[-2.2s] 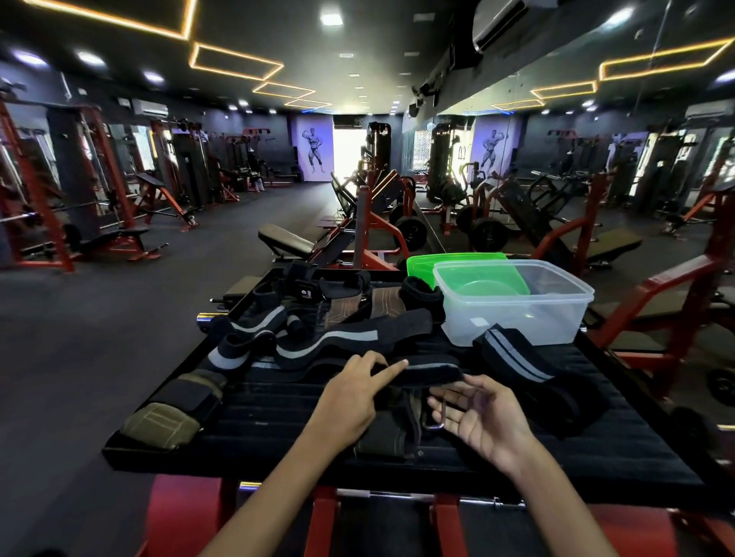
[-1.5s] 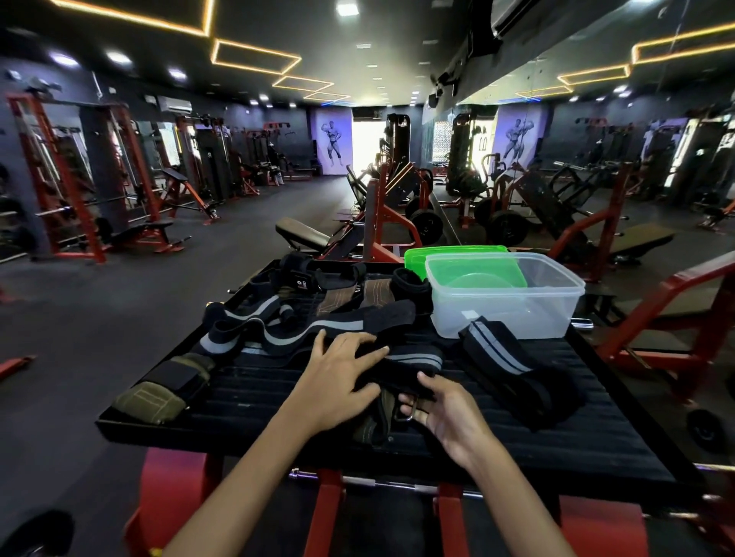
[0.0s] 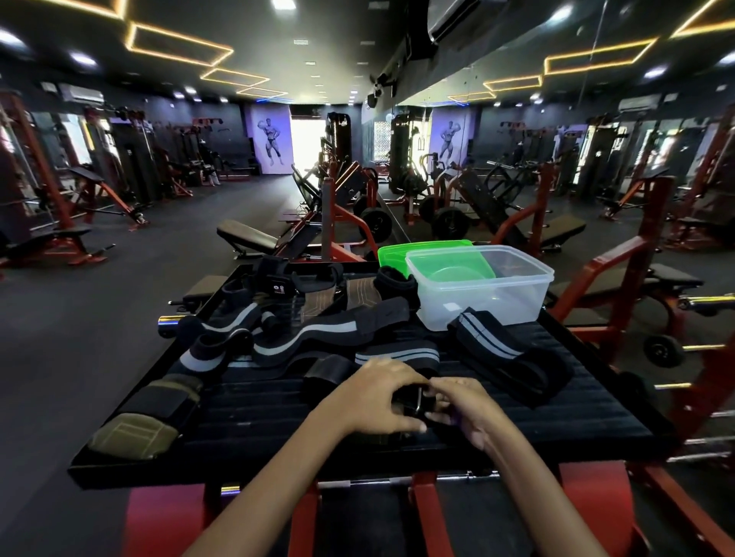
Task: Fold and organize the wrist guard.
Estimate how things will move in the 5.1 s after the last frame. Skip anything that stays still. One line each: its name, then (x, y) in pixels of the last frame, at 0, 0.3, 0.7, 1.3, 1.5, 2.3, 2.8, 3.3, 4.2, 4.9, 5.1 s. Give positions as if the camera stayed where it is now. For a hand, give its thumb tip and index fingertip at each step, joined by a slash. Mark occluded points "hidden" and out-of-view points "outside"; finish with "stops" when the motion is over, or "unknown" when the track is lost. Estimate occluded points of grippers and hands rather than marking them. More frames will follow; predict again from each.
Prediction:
olive padded wrist guard with black strap: (402, 410) (390, 410) (392, 410) (367, 406) (367, 406) (380, 405) (385, 389) (384, 384) (391, 385) (402, 400) (410, 405)
left hand: (427, 417)/(428, 378) (414, 401)/(409, 375) (410, 402)/(406, 370) (362, 447)/(349, 349) (361, 441)/(355, 347) (406, 421)/(367, 348) (389, 414)/(371, 337) (393, 400)/(380, 350) (392, 414)/(382, 349) (407, 433)/(404, 363) (396, 433)/(408, 371)
right hand: (422, 387)/(423, 393) (489, 387)/(493, 395) (413, 394)/(408, 374) (400, 397)/(392, 385) (403, 400)/(389, 385) (397, 393)/(421, 393) (431, 399)/(418, 392) (411, 373)/(405, 369) (390, 334)/(407, 347) (396, 367)/(406, 336) (398, 377)/(394, 386)

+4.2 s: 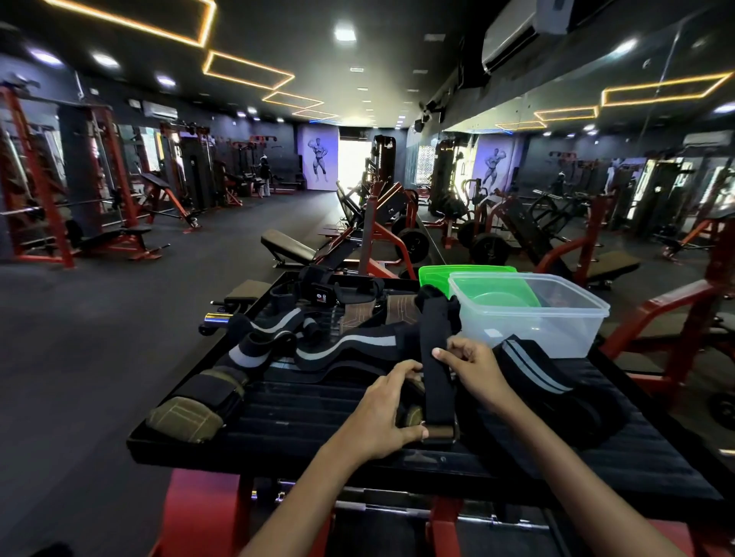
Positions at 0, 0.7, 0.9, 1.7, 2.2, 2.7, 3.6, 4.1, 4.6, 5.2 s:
olive padded wrist guard with black strap: (430, 404) (441, 422) (451, 429) (420, 394) (423, 400) (420, 387) (365, 381) (286, 385) (245, 406) (244, 407)
left hand: (429, 433)/(423, 366) (444, 455)/(446, 382) (432, 454)/(450, 391) (421, 378)/(413, 355) (423, 387)/(425, 357) (436, 411)/(400, 351) (355, 357)/(322, 312) (289, 362)/(290, 353) (235, 385)/(244, 365) (252, 394)/(261, 356)
right hand: (431, 353)/(448, 367) (436, 387)/(447, 357) (439, 396)/(433, 405) (427, 396)/(435, 376) (432, 400)/(439, 385) (439, 392)/(447, 391) (384, 365)/(385, 349) (313, 366)/(314, 366) (264, 382)/(273, 382) (283, 405)/(282, 368)

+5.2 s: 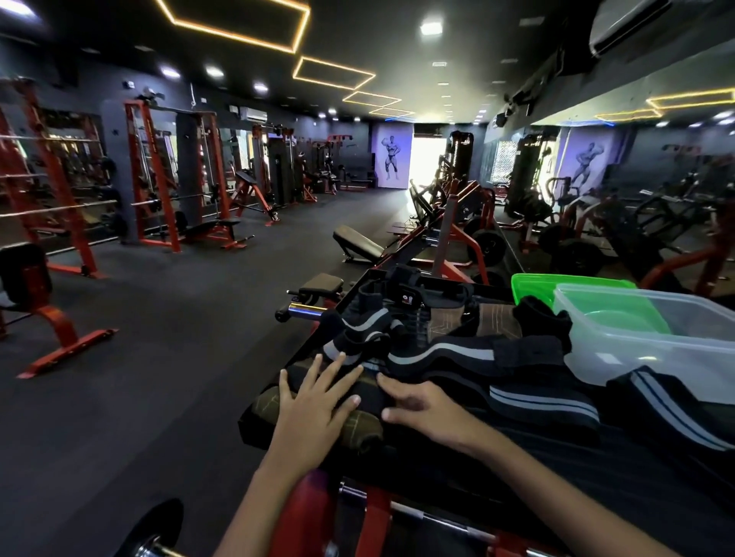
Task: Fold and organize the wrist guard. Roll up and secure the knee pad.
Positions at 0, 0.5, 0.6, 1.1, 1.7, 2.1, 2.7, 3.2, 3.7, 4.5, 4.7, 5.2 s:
black knee wrap with single gray stripe: (442, 351) (444, 353) (445, 352) (462, 359) (486, 360) (509, 360) (499, 354) (504, 331) (507, 388) (496, 397) (514, 370) (502, 388)
left hand: (359, 397)/(359, 356) (370, 382)/(371, 340) (395, 376)/(400, 333) (476, 343)/(495, 353) (453, 318)/(471, 325) (455, 306)/(506, 321) (416, 286)/(426, 289) (438, 282)/(459, 291) (498, 407)/(508, 412) (446, 448)/(455, 443) (450, 425)/(436, 422) (504, 438)/(496, 440)
right hand: (379, 410)/(377, 371) (482, 357)/(475, 326) (509, 375)/(497, 335) (539, 361)/(518, 315) (624, 491)/(596, 424) (557, 424)/(556, 386) (640, 449)/(644, 445) (571, 321)/(574, 323) (537, 386)/(519, 366) (506, 328)/(509, 331) (528, 260)/(530, 256) (493, 333)/(494, 317)

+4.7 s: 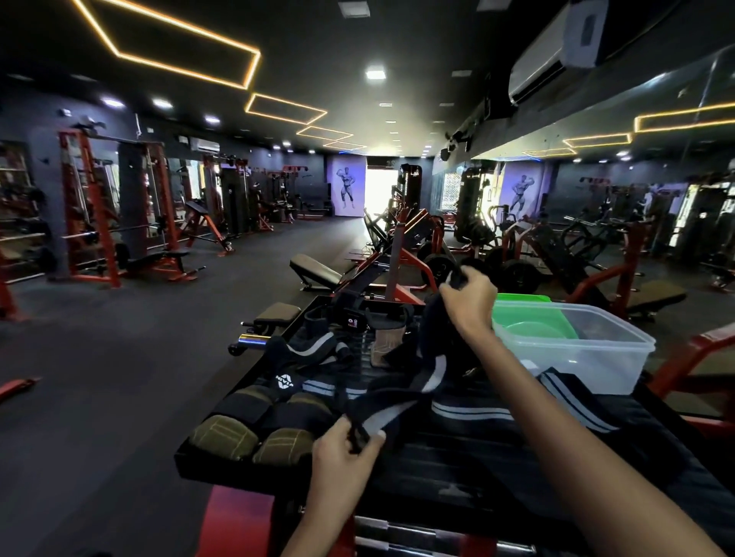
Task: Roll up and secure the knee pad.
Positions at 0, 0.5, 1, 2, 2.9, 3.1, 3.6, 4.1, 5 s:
black knee wrap with single gray stripe: (430, 377) (421, 394) (376, 383) (384, 397) (395, 412) (398, 415) (404, 421) stops
left hand: (382, 435)/(369, 433) (426, 440)/(420, 443) (390, 446)/(389, 404) (393, 436)/(377, 421) (413, 455)/(412, 457) (422, 463)/(411, 465) (421, 463)/(411, 473) (421, 465)/(410, 456) (423, 461)/(412, 464)
right hand: (444, 281)/(447, 277) (420, 347)/(422, 333) (407, 427)/(394, 401) (416, 413)/(412, 403) (423, 465)/(412, 453) (422, 462)/(415, 464) (422, 460)/(409, 439) (423, 455)/(413, 456) (421, 469)/(417, 452)

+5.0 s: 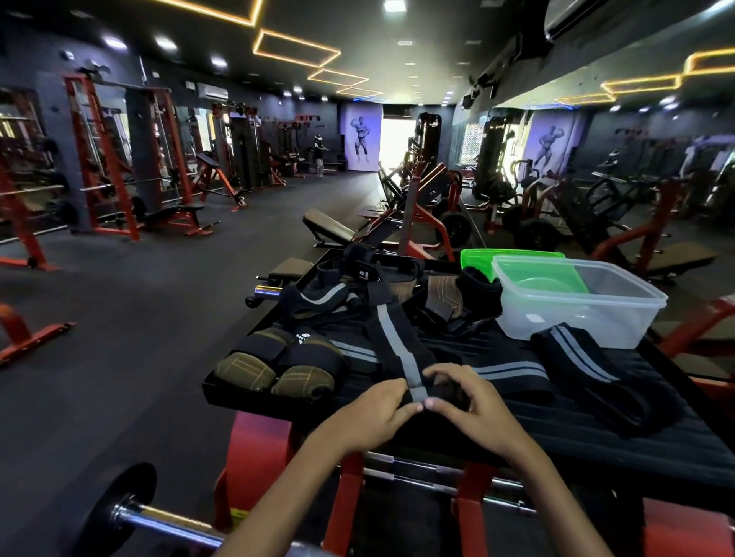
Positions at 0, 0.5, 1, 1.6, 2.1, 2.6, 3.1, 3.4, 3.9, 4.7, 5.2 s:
black knee wrap with single gray stripe: (407, 363) (405, 366) (413, 376) (421, 381) (421, 384) (426, 388) (434, 376) (424, 369) (429, 361) (439, 364) (429, 358)
left hand: (425, 397)/(414, 399) (416, 388)/(406, 403) (417, 378)/(411, 387) (428, 395)/(423, 381) (424, 390)/(419, 384) (426, 398)/(420, 381) (438, 386)/(435, 372) (430, 382)/(411, 377) (432, 360)/(428, 361) (428, 331)/(421, 363) (416, 323)/(408, 363)
right hand: (423, 404)/(420, 390) (422, 400)/(424, 405) (426, 400)/(429, 392) (433, 390)/(422, 389) (427, 394)/(430, 400) (430, 393)/(425, 392) (437, 356)/(435, 370) (429, 349)/(432, 365) (436, 328)/(454, 366) (453, 330)/(449, 361) (441, 337)/(449, 371)

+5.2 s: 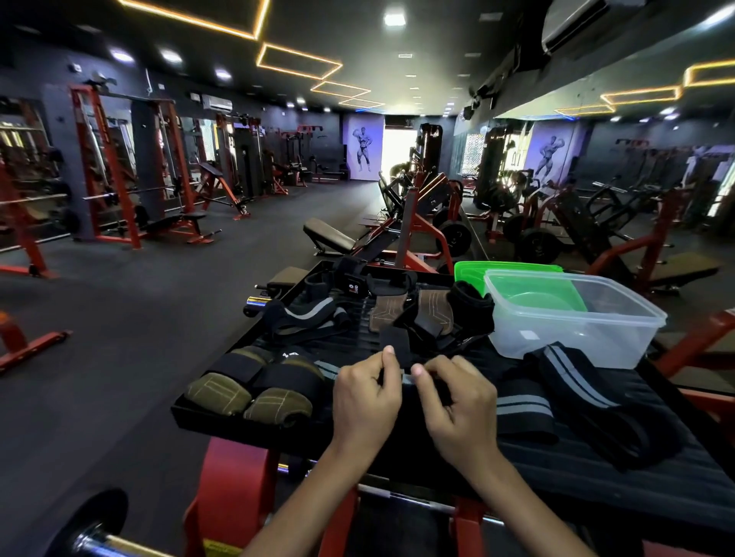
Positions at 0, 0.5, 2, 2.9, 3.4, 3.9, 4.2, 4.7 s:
black knee wrap with single gray stripe: (407, 385) (411, 390) (413, 389) (411, 399) (393, 407) (403, 403) (410, 401) (414, 395)
left hand: (392, 346)/(384, 390) (409, 351)/(398, 396) (396, 349)/(388, 390) (395, 363)/(395, 384) (380, 357)/(381, 392) (378, 351)/(383, 392) (387, 360)/(388, 386) (421, 383)/(409, 377)
right hand: (419, 362)/(428, 399) (418, 365)/(431, 395) (426, 357)/(427, 393) (434, 366)/(428, 403) (408, 379)/(406, 385) (399, 387)/(411, 367) (415, 365)/(417, 387) (439, 354)/(425, 363)

